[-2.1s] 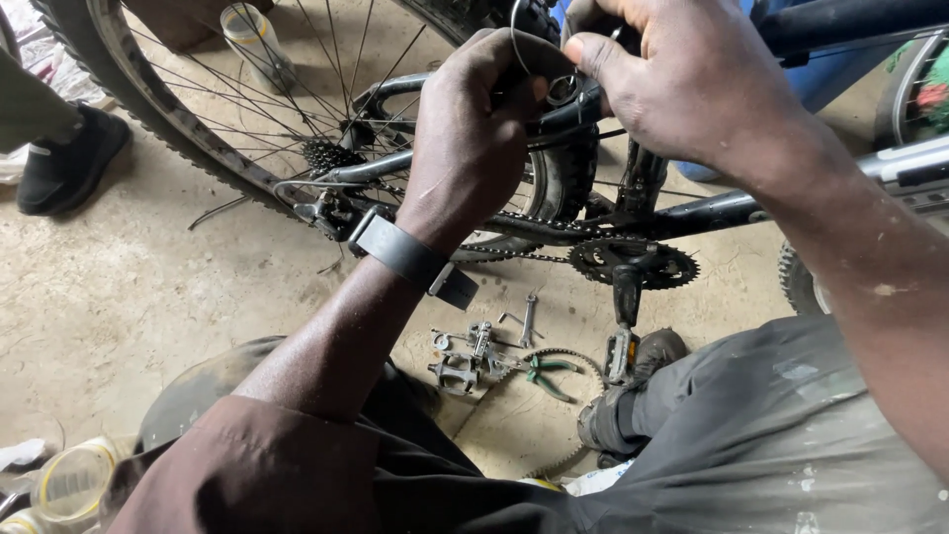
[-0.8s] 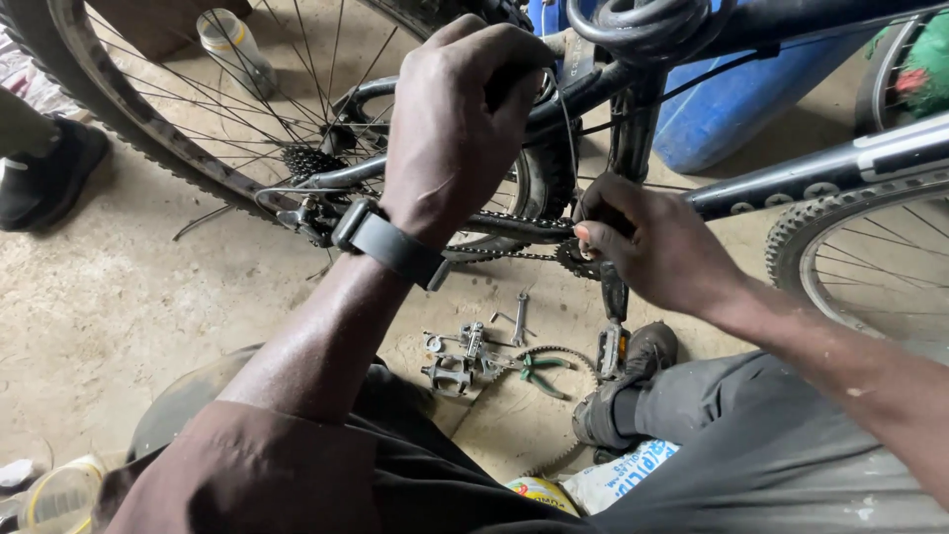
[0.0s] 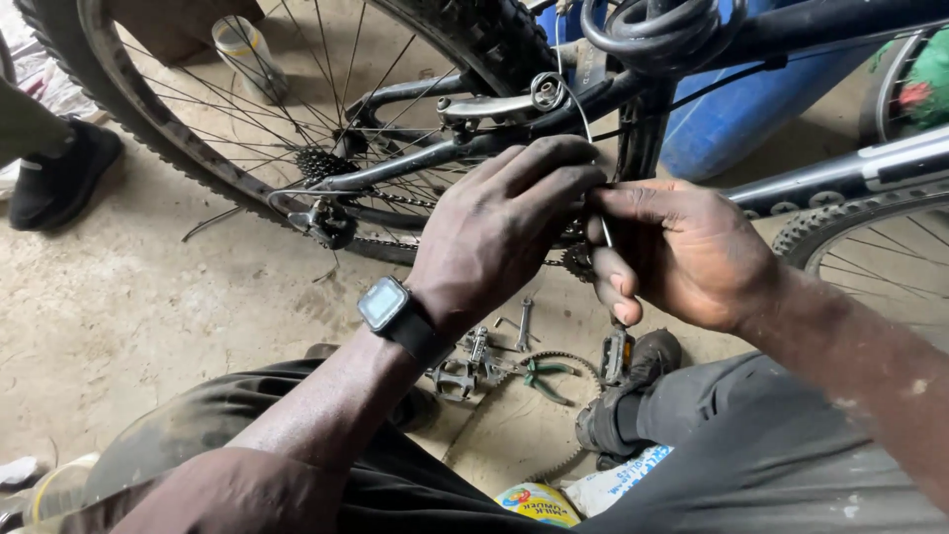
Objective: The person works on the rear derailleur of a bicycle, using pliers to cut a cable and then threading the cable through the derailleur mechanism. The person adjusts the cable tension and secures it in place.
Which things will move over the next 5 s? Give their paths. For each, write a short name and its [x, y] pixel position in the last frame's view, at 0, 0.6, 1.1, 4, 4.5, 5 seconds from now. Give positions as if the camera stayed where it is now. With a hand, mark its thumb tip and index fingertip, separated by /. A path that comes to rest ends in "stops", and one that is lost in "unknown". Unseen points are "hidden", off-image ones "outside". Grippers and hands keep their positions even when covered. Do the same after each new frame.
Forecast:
thin silver brake cable: [584, 126] [578, 136] [527, 135] [567, 55] [558, 52] [539, 46]
left hand: [586, 203]/[603, 177] [578, 198]/[581, 185] [465, 107]/[448, 66] [545, 93]/[555, 77] [540, 78]/[551, 70] [531, 84]/[542, 71]
right hand: [606, 193]/[594, 243] [534, 76]/[533, 75] [535, 72]/[546, 73] unknown

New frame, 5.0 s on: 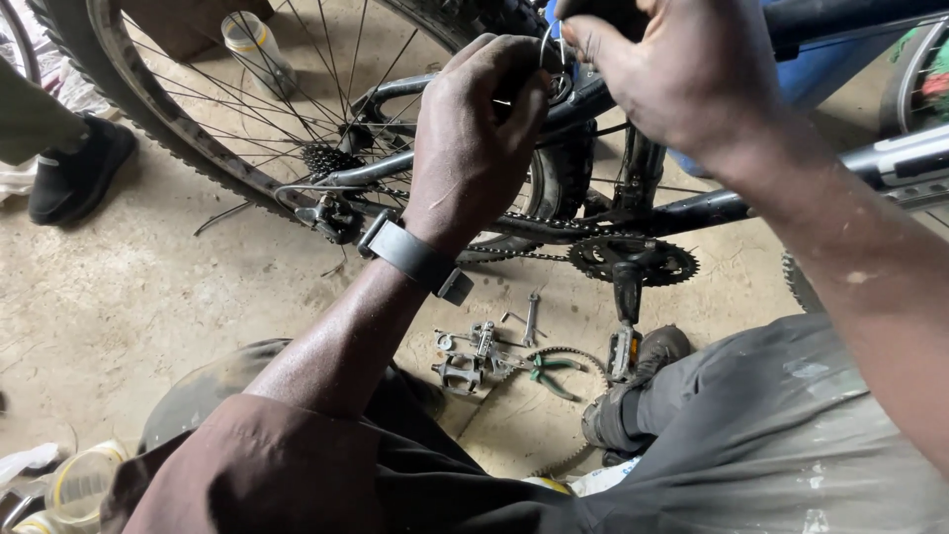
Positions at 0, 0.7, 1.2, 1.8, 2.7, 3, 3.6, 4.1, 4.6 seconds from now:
thin silver brake cable: [550, 42] [541, 52] [533, 43] [563, 49] [583, 124] [584, 127] [589, 116] [577, 115] [579, 124]
left hand: [541, 80]/[553, 66] [547, 89]/[561, 66] [526, 85]/[546, 37] [529, 84]/[566, 24] [549, 75]/[572, 61] [549, 104]/[588, 54] [561, 116]/[561, 35] [578, 142]/[581, 139] [582, 151]/[583, 144]
right hand: [557, 24]/[579, 13] [547, 29]/[640, 56] [567, 56]/[549, 29] [550, 109]/[577, 120] [584, 174]/[597, 189] [578, 167]/[596, 190] [584, 170]/[600, 191] [578, 172]/[579, 198] [555, 68]/[560, 78]

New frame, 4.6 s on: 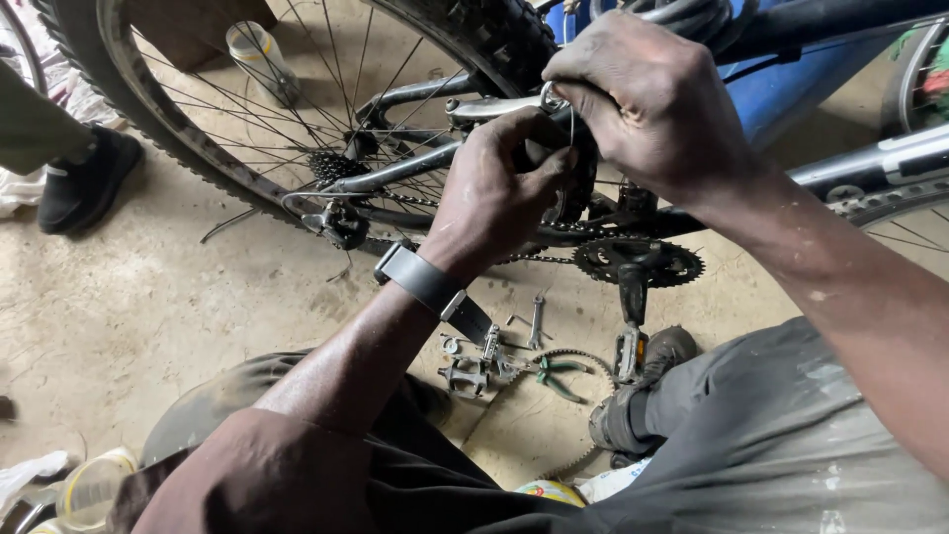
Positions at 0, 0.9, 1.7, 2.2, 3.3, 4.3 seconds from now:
thin silver brake cable: [572, 126] [543, 119] [554, 77] [559, 81] [557, 76] [558, 70]
left hand: [576, 153]/[577, 145] [514, 133]/[516, 138] [536, 92]/[544, 81] [531, 99]/[545, 90] [552, 89]/[550, 70] [553, 96]/[553, 78]
right hand: [547, 72]/[552, 82] [558, 81]/[561, 78] [553, 80]/[560, 74] [561, 78]/[574, 82] [555, 131]/[569, 68] [572, 71]/[572, 47]

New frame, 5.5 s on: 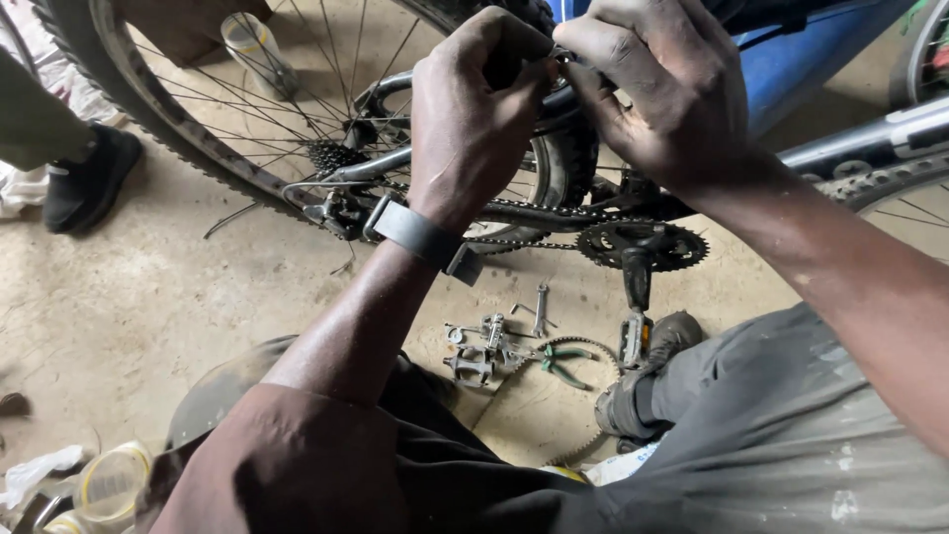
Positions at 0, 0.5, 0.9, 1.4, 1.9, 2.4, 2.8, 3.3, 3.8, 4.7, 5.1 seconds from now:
thin silver brake cable: [559, 49] [563, 49] [565, 42] [567, 58] [574, 32] [585, 27] [585, 27] [580, 24] [581, 15] [579, 11] [570, 19]
left hand: [551, 69]/[540, 69] [545, 65]/[553, 59] [549, 69]/[557, 62] [552, 65]/[553, 52] [564, 26]/[551, 45] [567, 38]/[559, 65] [569, 30]/[558, 66] [562, 30]/[550, 34] [560, 21]/[558, 27] [585, 25]/[577, 22] [574, 36]/[561, 16]
right hand: [577, 41]/[567, 33] [564, 41]/[569, 44] [571, 46]/[574, 49] [567, 74]/[567, 48] [555, 108]/[563, 41] [601, 113]/[594, 58] [602, 122]/[597, 94] [558, 85]/[578, 54] [557, 69]/[578, 44] [557, 69]/[580, 46] [545, 63]/[558, 27]

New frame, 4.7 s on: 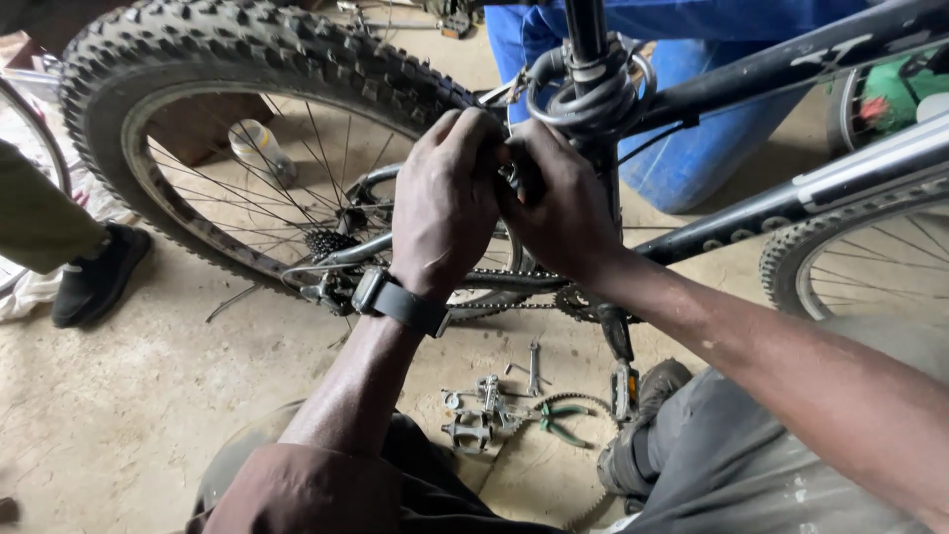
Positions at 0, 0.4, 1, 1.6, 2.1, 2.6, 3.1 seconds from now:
left hand: [503, 147]/[496, 145] [498, 152]/[487, 139] [493, 152]/[482, 144] [502, 161]/[492, 156] [516, 183]/[505, 136] [529, 150]/[536, 123] [524, 124]/[550, 106]
right hand: [491, 175]/[505, 158] [477, 174]/[484, 148] [498, 153]/[493, 144] [570, 126]/[561, 95] [566, 131]/[556, 107] [594, 163]/[591, 185] [673, 132]/[668, 136]

